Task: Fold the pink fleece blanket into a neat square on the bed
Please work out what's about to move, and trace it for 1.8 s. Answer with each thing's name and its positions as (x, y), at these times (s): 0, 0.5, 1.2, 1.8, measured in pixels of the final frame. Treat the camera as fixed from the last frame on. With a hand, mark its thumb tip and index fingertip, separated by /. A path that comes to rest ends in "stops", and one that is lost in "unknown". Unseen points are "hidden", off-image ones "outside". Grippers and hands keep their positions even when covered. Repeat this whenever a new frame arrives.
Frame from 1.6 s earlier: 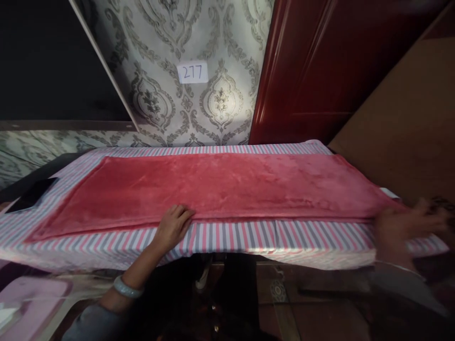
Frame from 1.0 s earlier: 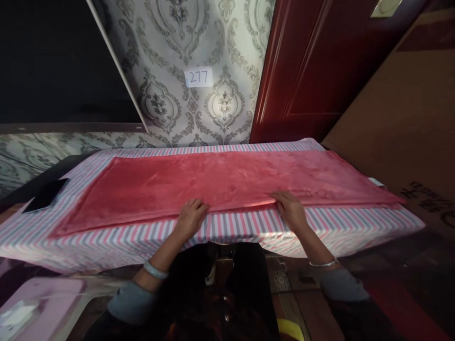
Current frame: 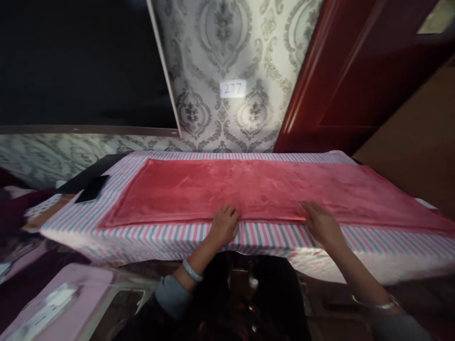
pink fleece blanket: (262, 189) (253, 191) stops
left hand: (236, 220)/(242, 216) (184, 222)/(187, 217) (122, 211)/(120, 212) (117, 208)/(116, 207)
right hand: (305, 212)/(293, 200) (259, 230)/(254, 213) (260, 231)/(255, 214) (256, 230)/(254, 213)

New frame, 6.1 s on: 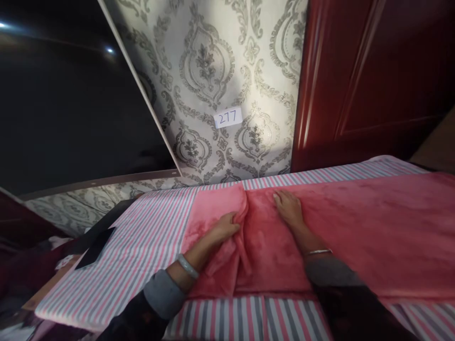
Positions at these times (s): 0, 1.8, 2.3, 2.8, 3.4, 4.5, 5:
pink fleece blanket: hidden (308, 236) (315, 245) (317, 247) (312, 237) (317, 233) (308, 232)
right hand: (276, 196)/(273, 193) (272, 250)/(269, 226) (262, 249)/(260, 249) (262, 258)/(260, 255) (260, 239)/(259, 225) (255, 201)/(259, 187) (258, 199)/(254, 189)

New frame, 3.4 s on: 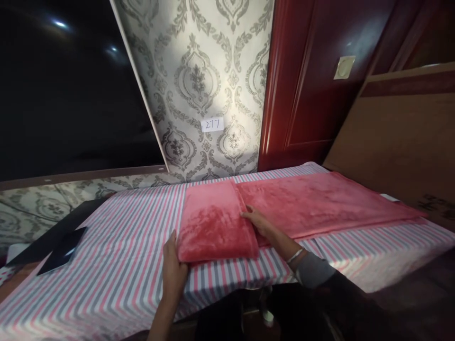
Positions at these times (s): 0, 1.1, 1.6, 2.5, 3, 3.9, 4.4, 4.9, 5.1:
right hand: (241, 217)/(239, 208) (234, 192)/(236, 182) (236, 192)/(233, 184) (220, 204)/(224, 193) (227, 194)/(226, 187) (230, 195)/(228, 189) (231, 194)/(229, 188) (233, 196)/(231, 190) (233, 211)/(230, 201)

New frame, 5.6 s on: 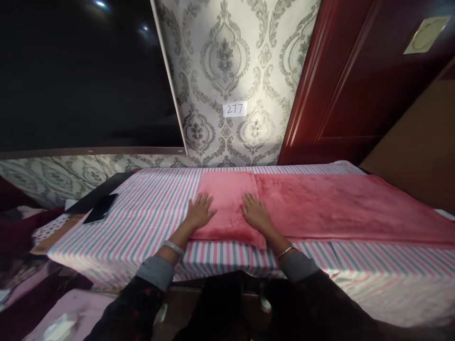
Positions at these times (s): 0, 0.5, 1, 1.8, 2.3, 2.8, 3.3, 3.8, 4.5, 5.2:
left hand: (215, 209)/(213, 198) (211, 222)/(214, 209) (211, 232)/(213, 222) (204, 223)/(205, 224) (196, 224)/(201, 220) (199, 229)/(204, 222) (199, 225)/(202, 221) (197, 228)/(201, 222) (198, 231)/(205, 221) (203, 231)/(212, 221)
right hand: (244, 207)/(243, 196) (257, 213)/(257, 200) (259, 234)/(257, 217) (259, 218)/(252, 210) (261, 222)/(252, 217) (263, 234)/(255, 226) (264, 227)/(256, 220) (264, 230)/(258, 220) (262, 234)/(256, 225) (269, 230)/(258, 223)

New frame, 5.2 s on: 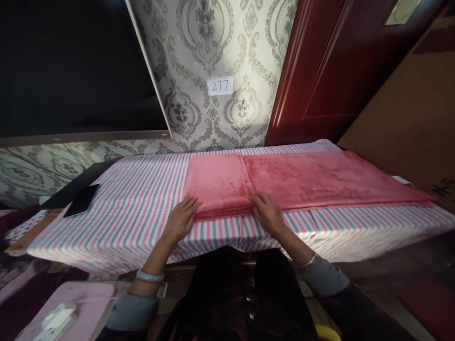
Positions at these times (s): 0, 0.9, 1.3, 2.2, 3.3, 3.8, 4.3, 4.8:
pink fleece blanket: (279, 181) (278, 181) (277, 181) (270, 186) (266, 181) (270, 182) (274, 179) (274, 179)
left hand: (193, 213)/(201, 203) (222, 202)/(219, 190) (213, 203)/(208, 191) (182, 220)/(183, 213) (181, 214)/(184, 212) (177, 221)/(184, 217) (220, 199)/(216, 186) (216, 199)/(214, 186)
right hand: (256, 206)/(246, 201) (231, 199)/(229, 187) unknown

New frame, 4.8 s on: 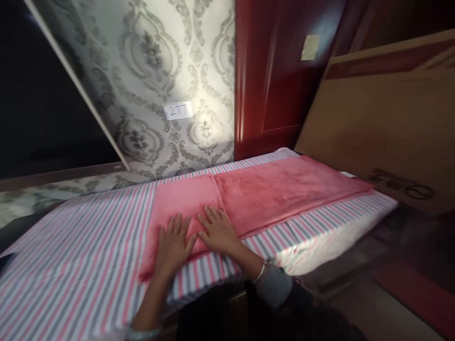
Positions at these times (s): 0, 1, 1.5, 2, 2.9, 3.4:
pink fleece blanket: (249, 199) (249, 199) (249, 199) (249, 199) (247, 200) (244, 180)
left hand: (193, 236)/(189, 220) (193, 236)/(190, 220) (195, 239)/(193, 222) (149, 240)/(144, 232) (167, 203)/(160, 195) (146, 158)/(146, 148)
right hand: (199, 234)/(199, 216) (202, 196)/(203, 184) (203, 197)/(206, 186) (195, 230)/(188, 211) (201, 243)/(187, 230) (192, 184)/(172, 162)

